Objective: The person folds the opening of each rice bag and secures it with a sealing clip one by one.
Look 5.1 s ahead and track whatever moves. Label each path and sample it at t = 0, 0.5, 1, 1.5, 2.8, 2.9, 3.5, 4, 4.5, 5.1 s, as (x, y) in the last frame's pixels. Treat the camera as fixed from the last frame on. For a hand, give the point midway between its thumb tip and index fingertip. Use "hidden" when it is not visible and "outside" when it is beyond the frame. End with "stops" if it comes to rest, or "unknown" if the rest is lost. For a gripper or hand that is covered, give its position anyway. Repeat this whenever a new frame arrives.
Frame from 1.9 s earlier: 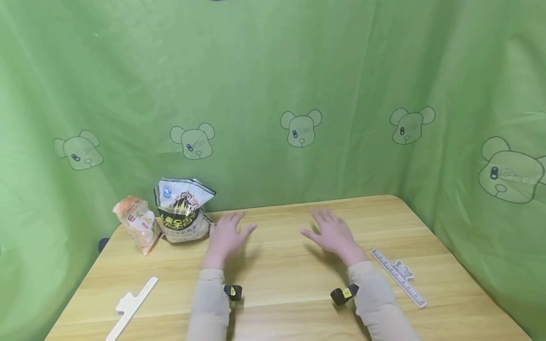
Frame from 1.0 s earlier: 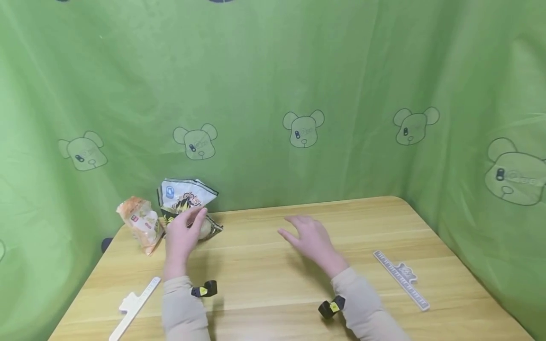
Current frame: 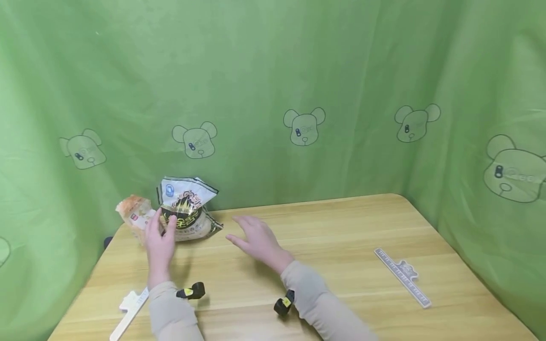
white and black rice bag with yellow lettering: (187, 211) (187, 211) (187, 210) (186, 210) (205, 207) (208, 207) (224, 205) (238, 205) (248, 205) (263, 205)
left hand: (182, 210) (179, 216) (181, 217) (182, 217) (199, 215) (202, 214) (217, 212) (232, 211) (242, 211) (256, 212)
right hand: (243, 225) (224, 216) (218, 211) (215, 210) (229, 211) unknown

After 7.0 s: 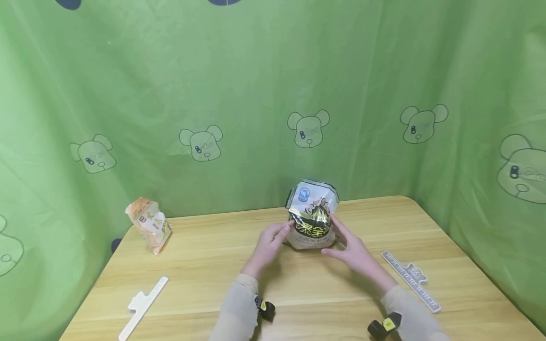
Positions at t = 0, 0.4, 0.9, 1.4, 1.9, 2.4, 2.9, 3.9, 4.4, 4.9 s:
white and black rice bag with yellow lettering: (311, 216) (321, 218) (325, 218) stops
left hand: (304, 222) (313, 226) (318, 227) (315, 227) (305, 216) (306, 200) (315, 198) (316, 202) (316, 203) (318, 200)
right hand: (339, 230) (348, 233) (355, 232) (361, 224) (369, 202) (346, 186) stops

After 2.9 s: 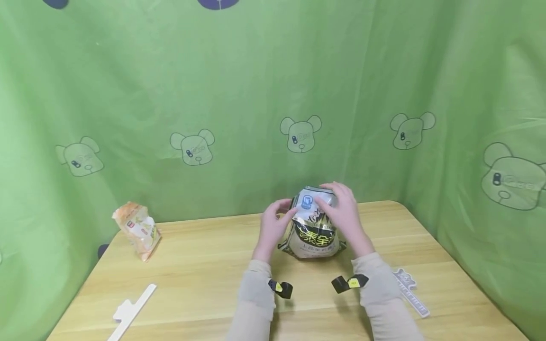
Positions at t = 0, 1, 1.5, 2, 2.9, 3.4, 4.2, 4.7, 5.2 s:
left hand: (307, 203) (308, 206) (307, 208) (309, 204) (315, 203) (326, 197) (314, 203) (307, 207) (301, 210)

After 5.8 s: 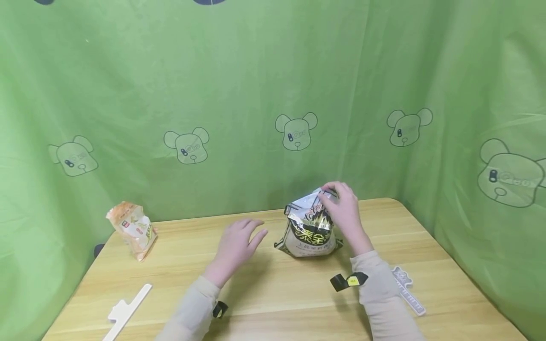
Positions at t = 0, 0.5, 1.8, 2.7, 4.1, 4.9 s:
white and purple sealing clip: (125, 314) (125, 314) (125, 314) (125, 314) (125, 308) (143, 290)
left hand: (278, 225) (257, 237) (201, 266) (161, 275) (141, 297) (158, 283)

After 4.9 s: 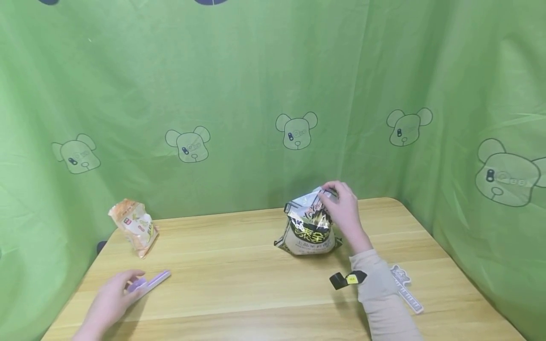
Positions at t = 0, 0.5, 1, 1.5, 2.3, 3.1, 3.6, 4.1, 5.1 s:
white and purple sealing clip: (145, 285) (164, 275) (184, 256) (201, 242) (227, 223) (253, 210) (267, 207) (275, 204) (297, 199)
left hand: (159, 279) (179, 270) (198, 251) (215, 238) (241, 222) (264, 211) (277, 209) (285, 206) (303, 202)

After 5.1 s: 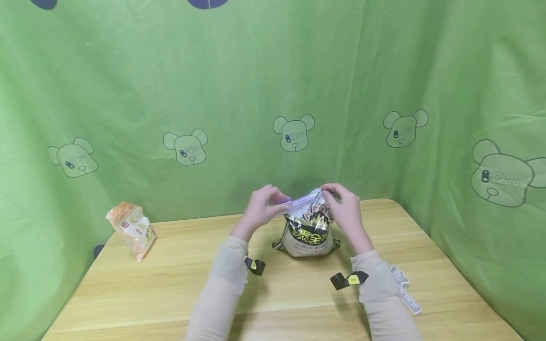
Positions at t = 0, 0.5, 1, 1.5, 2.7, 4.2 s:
white and purple sealing clip: (294, 201) (302, 199) (306, 197) (307, 196) (304, 197) (300, 201)
left hand: (301, 203) (309, 200) (313, 199) (315, 198) (313, 196) (284, 210)
right hand: (336, 189) (341, 180) (343, 179) (344, 179) (342, 179) (352, 176)

